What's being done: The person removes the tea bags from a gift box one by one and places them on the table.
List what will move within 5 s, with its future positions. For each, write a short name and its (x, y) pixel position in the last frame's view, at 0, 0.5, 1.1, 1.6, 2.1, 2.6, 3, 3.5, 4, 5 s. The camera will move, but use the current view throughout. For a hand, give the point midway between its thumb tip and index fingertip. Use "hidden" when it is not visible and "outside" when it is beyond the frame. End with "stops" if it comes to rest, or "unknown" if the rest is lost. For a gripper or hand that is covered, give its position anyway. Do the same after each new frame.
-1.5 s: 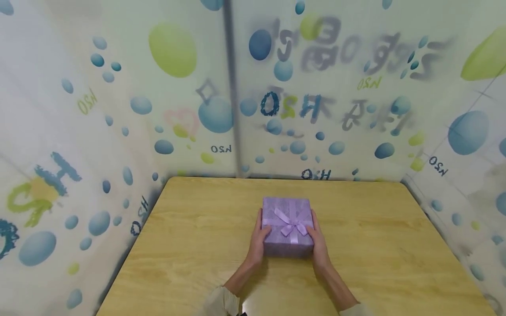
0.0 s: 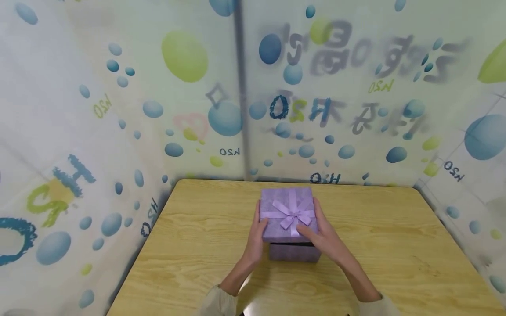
purple gift box lid with bow: (289, 213) (271, 215) (253, 216) (238, 219) (227, 220) (224, 226) stops
left hand: (258, 208) (240, 208) (223, 208) (208, 211) (199, 212) (199, 220) (199, 222) (198, 224) stops
right hand: (302, 209) (283, 215) (265, 220) (249, 223) (238, 226) (234, 231) (232, 233) (230, 236) stops

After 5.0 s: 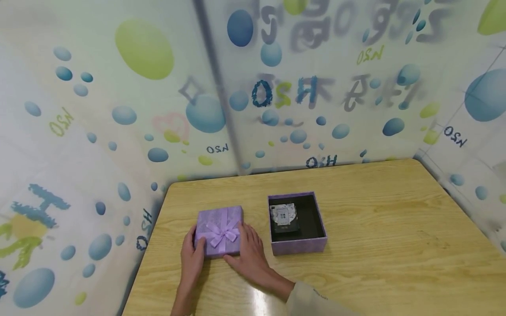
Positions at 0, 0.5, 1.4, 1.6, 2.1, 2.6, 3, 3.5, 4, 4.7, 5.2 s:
left hand: (195, 232) (194, 231) (199, 221) (221, 209) (259, 199) (266, 202) (266, 207) (264, 207) (267, 213) (265, 218) (266, 219)
right hand: (226, 238) (226, 239) (250, 223) (261, 217) (294, 204) (305, 199) (299, 203) (288, 216) (286, 224) (285, 223) (284, 216)

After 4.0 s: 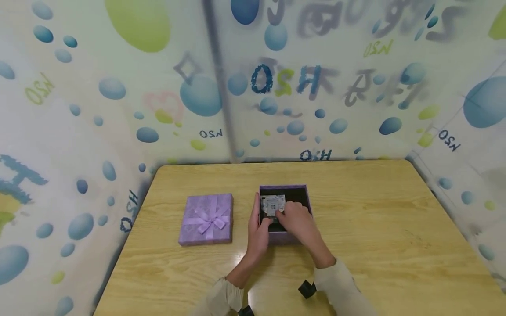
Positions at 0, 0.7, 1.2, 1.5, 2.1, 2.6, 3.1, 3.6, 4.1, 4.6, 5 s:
white and black tea bag packet: (273, 208) (273, 206) (272, 205) (272, 203) (273, 200) (275, 195) (292, 188) (306, 184) (316, 183) (324, 183) (325, 184)
right hand: (277, 217) (276, 216) (276, 208) (276, 203) (275, 199) (281, 194) (298, 186) (312, 181) (323, 180) (331, 179) (332, 182)

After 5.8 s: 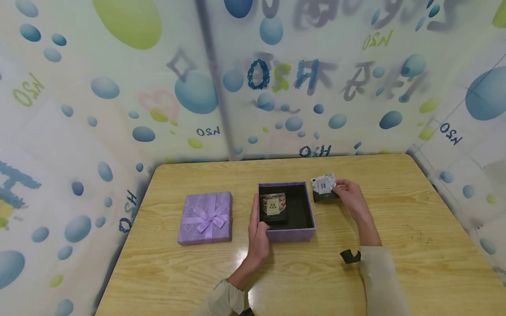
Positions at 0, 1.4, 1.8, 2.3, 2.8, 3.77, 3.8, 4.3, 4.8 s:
right hand: (330, 185) (330, 189) (330, 190) (331, 189) (331, 188) (323, 183) (322, 182) (314, 182) (305, 184)

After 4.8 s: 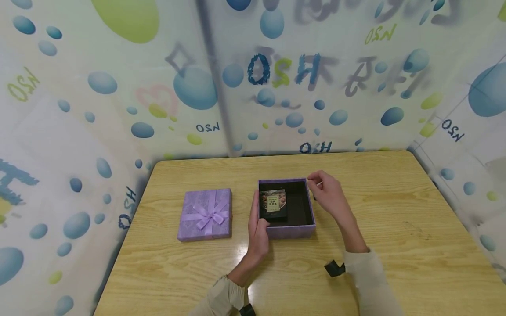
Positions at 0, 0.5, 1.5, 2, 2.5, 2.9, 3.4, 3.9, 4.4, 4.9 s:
right hand: (305, 181) (296, 184) (274, 204) (278, 208) (276, 207) (275, 206) (271, 204) (272, 202) (272, 199) (274, 198)

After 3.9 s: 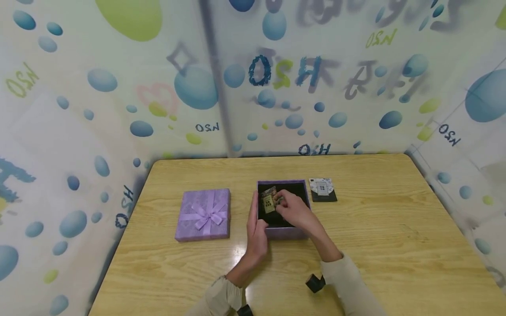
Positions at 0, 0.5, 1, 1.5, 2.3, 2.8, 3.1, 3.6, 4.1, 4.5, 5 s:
dark tea bag packet with yellow label: (270, 202) (270, 201) (270, 200) (271, 197) (273, 194) (287, 190) (293, 187) (306, 181) (322, 173) (329, 171) (340, 172)
right hand: (271, 203) (271, 200) (273, 198) (274, 196) (280, 193) (294, 191) (300, 189) (314, 183) (330, 176) (338, 173) (349, 174)

